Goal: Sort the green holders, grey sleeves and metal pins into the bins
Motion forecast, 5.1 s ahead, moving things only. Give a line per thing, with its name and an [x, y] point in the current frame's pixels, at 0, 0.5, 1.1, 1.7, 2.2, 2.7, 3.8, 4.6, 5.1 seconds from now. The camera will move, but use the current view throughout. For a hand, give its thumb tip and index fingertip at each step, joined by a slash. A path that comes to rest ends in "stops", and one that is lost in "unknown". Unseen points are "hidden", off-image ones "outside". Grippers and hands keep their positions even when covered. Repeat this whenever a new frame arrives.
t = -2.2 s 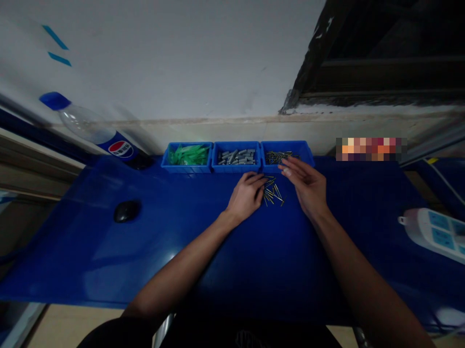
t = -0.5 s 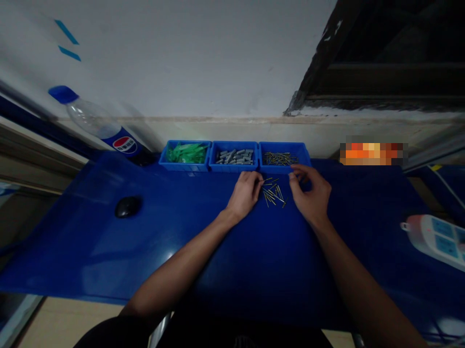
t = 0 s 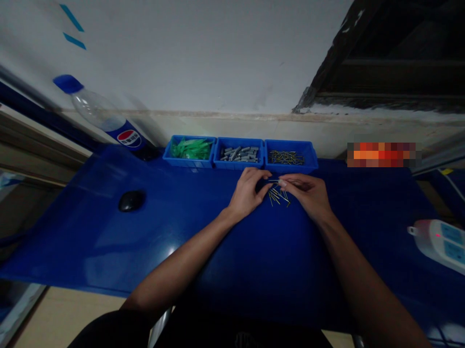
metal pin: hidden [272, 184] [272, 181] [285, 159] hidden hidden hidden hidden hidden
metal pin: hidden hidden hidden hidden [267, 175] [291, 159] hidden hidden hidden
metal pin: hidden hidden hidden hidden hidden hidden [283, 179] [295, 159] hidden
left hand: [271, 184]/[272, 179] [267, 184]/[267, 186] [267, 183]/[268, 182] [253, 187]/[257, 192] [263, 180]/[266, 175] [259, 183]/[269, 187] [276, 182]/[279, 184] [262, 190]/[265, 193] [265, 186]/[272, 187]
right hand: [280, 183]/[281, 178] [289, 177]/[292, 166] [274, 183]/[276, 179] [287, 163]/[286, 154] [271, 178]/[268, 173] [293, 160]/[291, 153] [291, 190]/[284, 182] [299, 159]/[299, 152] [289, 177]/[285, 172]

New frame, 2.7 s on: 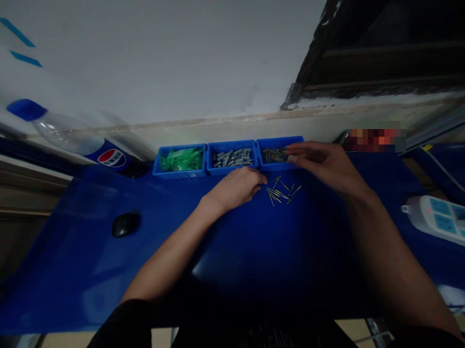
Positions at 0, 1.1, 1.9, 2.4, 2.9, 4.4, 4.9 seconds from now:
metal pin: hidden [280, 178] [289, 157] hidden hidden hidden hidden
metal pin: hidden hidden hidden [269, 187] [275, 176] hidden hidden
left hand: [256, 185]/[267, 187] [273, 182]/[276, 183] [261, 191]/[264, 193] [262, 187]/[270, 188] [272, 181]/[270, 176] [265, 185]/[266, 187] [267, 181]/[265, 180]
right hand: [288, 159]/[285, 152] [289, 187]/[281, 180] [293, 157]/[292, 149] [285, 176]/[281, 171] [283, 177]/[281, 174] [277, 182]/[272, 178] [278, 182]/[278, 179]

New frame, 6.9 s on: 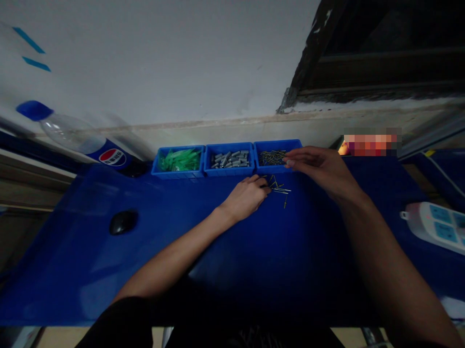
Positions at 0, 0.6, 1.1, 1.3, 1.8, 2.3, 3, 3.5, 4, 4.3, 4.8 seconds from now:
metal pin: hidden hidden hidden hidden hidden hidden hidden [270, 188] [272, 181] [277, 168] hidden
left hand: [265, 194]/[270, 195] [270, 194]/[272, 191] [270, 197]/[273, 194] [271, 199]/[281, 193] [266, 192]/[272, 192] [272, 178]/[270, 175] [273, 201]/[275, 201] [269, 190]/[271, 190] [271, 184]/[270, 174] [273, 186]/[269, 180] [268, 194]/[268, 195]
right hand: [286, 163]/[286, 157] [284, 167]/[283, 162] [283, 168]/[282, 164] [284, 169]/[282, 164] [284, 169]/[283, 164] [279, 180]/[275, 174] [286, 202]/[290, 197] [288, 201]/[288, 197] [277, 185]/[275, 180] [283, 168]/[284, 165] [285, 175]/[284, 171]

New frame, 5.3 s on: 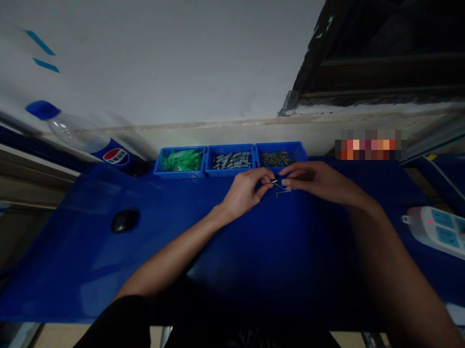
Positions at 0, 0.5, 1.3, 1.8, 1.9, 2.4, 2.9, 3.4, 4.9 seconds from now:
metal pin: [272, 182] [279, 170] hidden hidden hidden hidden hidden hidden hidden
metal pin: hidden hidden [270, 187] [272, 186] [272, 187] [288, 160] hidden hidden hidden
left hand: [270, 185]/[274, 180] [271, 184]/[269, 183] [262, 187]/[270, 185] [270, 188]/[272, 177] [271, 189]/[272, 179] [269, 191]/[276, 186] [261, 190]/[270, 188] [271, 183]/[275, 183] [263, 192]/[267, 194]
right hand: [284, 185]/[280, 178] [285, 172]/[285, 167] [283, 178]/[281, 172] [277, 187]/[273, 183] [275, 189]/[272, 186] [290, 167]/[291, 160] [288, 167]/[286, 162] [280, 180]/[276, 174] [286, 171]/[285, 164]

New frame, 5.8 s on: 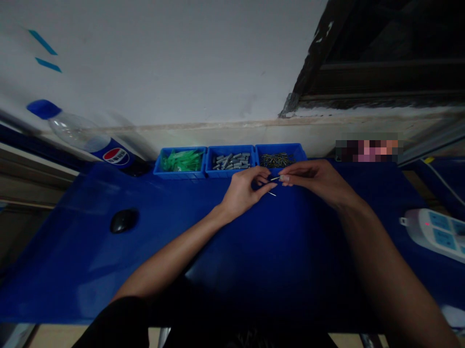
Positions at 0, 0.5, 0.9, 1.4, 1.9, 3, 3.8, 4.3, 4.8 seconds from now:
metal pin: [275, 179] [283, 165] hidden hidden hidden hidden hidden hidden hidden
metal pin: [272, 194] [272, 194] [272, 194] [272, 194] [272, 194] [272, 194] [270, 179] [272, 182] [276, 178]
left hand: [275, 186]/[271, 177] [262, 191]/[268, 192] [268, 183]/[272, 183] [275, 180]/[271, 179] [267, 184]/[269, 180] [262, 192]/[265, 191] [265, 187]/[275, 181] [265, 185]/[276, 173] [268, 181]/[272, 174]
right hand: [281, 179]/[280, 175] [286, 168]/[285, 159] [284, 172]/[283, 165] [280, 181]/[276, 176] [285, 171]/[287, 167] [287, 167]/[286, 163] [280, 179]/[277, 175] [278, 183]/[274, 176] [281, 179]/[280, 175]

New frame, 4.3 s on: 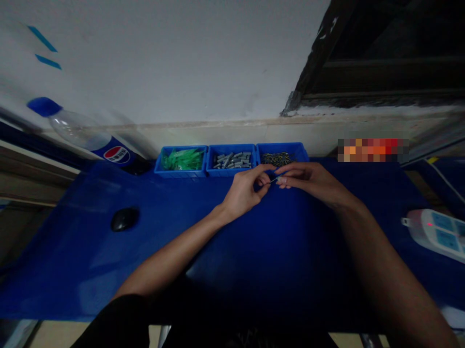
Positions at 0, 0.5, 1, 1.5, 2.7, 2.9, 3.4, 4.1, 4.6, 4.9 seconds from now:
metal pin: [273, 181] [277, 177] [287, 162] hidden hidden hidden hidden hidden hidden hidden
left hand: [266, 185]/[277, 172] [269, 180]/[273, 174] [261, 192]/[265, 192] [268, 185]/[276, 177] [251, 173]/[254, 174] [255, 188]/[255, 189] [250, 192]/[252, 193] stops
right hand: [279, 182]/[275, 175] [282, 179]/[281, 174] [292, 162]/[293, 156] [288, 169]/[286, 165] [275, 174]/[285, 183] [260, 191]/[281, 197] [259, 192]/[274, 201] [263, 186]/[276, 198] [263, 185]/[276, 195] [263, 185]/[273, 194]

